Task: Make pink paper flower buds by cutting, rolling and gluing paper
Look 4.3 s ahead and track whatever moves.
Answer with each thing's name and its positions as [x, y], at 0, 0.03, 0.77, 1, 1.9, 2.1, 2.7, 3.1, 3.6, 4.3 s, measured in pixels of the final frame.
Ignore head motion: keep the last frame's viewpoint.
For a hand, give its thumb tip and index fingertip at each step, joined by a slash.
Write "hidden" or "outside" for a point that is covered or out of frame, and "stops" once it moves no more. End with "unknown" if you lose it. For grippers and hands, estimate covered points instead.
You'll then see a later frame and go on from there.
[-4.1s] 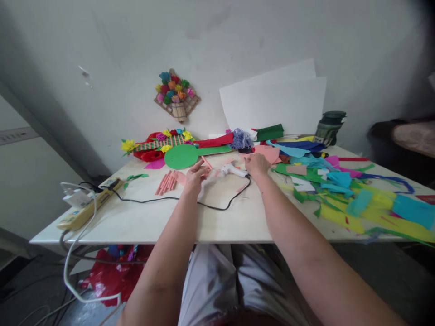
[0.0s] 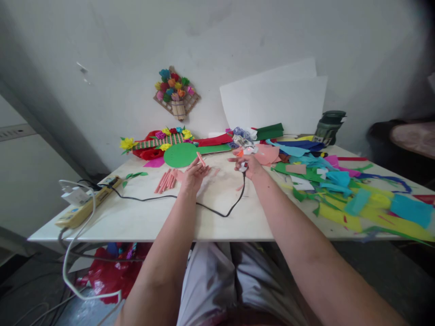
white hot glue gun: [245, 149] [245, 149] [228, 153] [224, 156] [230, 153] [239, 148] [230, 157] [246, 152] [249, 150] [231, 155]
right hand: [239, 162]/[238, 156] [239, 161]/[238, 157] [228, 170]/[218, 165] [226, 173]/[214, 171] [229, 169]/[221, 164] [234, 162]/[228, 157] [227, 169]/[224, 165] [238, 162]/[242, 157] [244, 161]/[246, 153] [226, 164]/[229, 167]

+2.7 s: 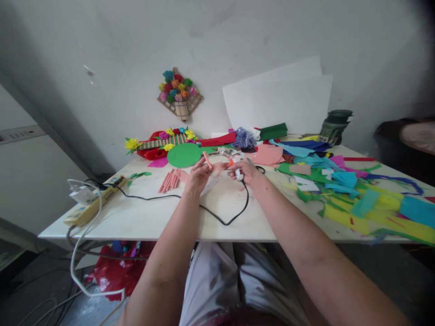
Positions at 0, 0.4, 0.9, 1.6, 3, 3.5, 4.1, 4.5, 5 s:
white hot glue gun: [232, 158] [249, 152] [252, 150] [233, 155] [232, 158] [233, 157] [233, 156] [234, 154] [232, 158]
right hand: [230, 169]/[227, 165] [241, 162]/[245, 157] [247, 161]/[249, 153] [229, 164]/[232, 167] [226, 166]/[231, 169] [226, 165]/[233, 168] [227, 164]/[233, 167] [228, 162]/[235, 167] [226, 167]/[233, 170]

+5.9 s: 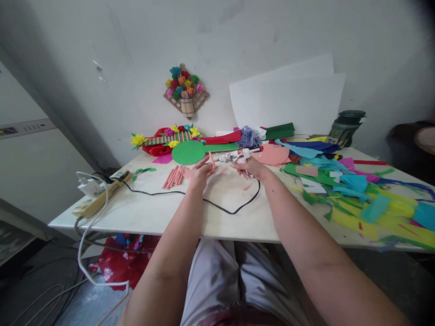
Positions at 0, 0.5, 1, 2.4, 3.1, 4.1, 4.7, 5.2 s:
white hot glue gun: [237, 158] [237, 157] [236, 158] [231, 169] [236, 169] [242, 152] [239, 155] [237, 157]
rolled pink paper tube: hidden hidden hidden hidden [254, 159] [234, 154] [233, 157] [232, 159]
right hand: [231, 167]/[237, 169] [230, 167]/[237, 170] [230, 167]/[237, 170] [232, 172]/[234, 169] [259, 156]/[258, 158] [236, 156]/[240, 160] [237, 160]/[237, 165] [236, 162]/[235, 168]

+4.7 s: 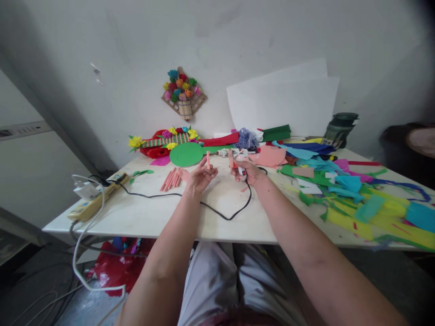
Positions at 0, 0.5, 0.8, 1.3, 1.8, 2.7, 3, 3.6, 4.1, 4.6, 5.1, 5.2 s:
right hand: [234, 162]/[234, 167] [233, 164]/[232, 170] [232, 164]/[232, 170] [232, 163]/[233, 170] [235, 160]/[235, 166] [229, 167]/[230, 171] stops

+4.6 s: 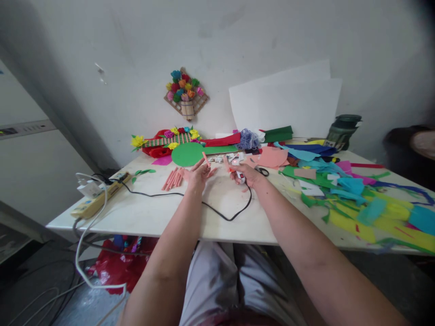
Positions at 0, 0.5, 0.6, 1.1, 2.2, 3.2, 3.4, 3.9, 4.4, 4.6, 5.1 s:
white hot glue gun: [232, 161] [231, 162] [231, 162] [231, 162] [237, 164] [230, 173] stops
rolled pink paper tube: [205, 159] [205, 159] [205, 159] [204, 159] [210, 161] [222, 166] [223, 170] stops
left hand: [207, 165]/[205, 158] [207, 164]/[203, 157] [207, 165]/[203, 157] [206, 165]/[203, 157] [211, 167]/[209, 158] [219, 173]/[221, 164] [220, 174]/[223, 166] [221, 176]/[225, 169] stops
right hand: [229, 167]/[231, 171] [228, 168]/[230, 171] [228, 168]/[230, 172] [230, 168]/[232, 172] [240, 170]/[240, 166] [229, 164]/[227, 165] [228, 164]/[224, 164] [228, 166]/[225, 163] [228, 166]/[225, 165] [229, 162]/[225, 165] [230, 161]/[227, 165]

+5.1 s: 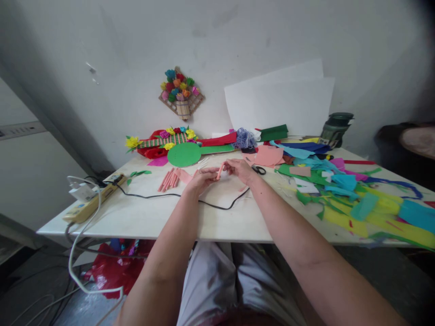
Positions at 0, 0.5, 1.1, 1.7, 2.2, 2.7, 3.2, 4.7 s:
right hand: [226, 161]/[223, 165] [223, 169]/[221, 169] stops

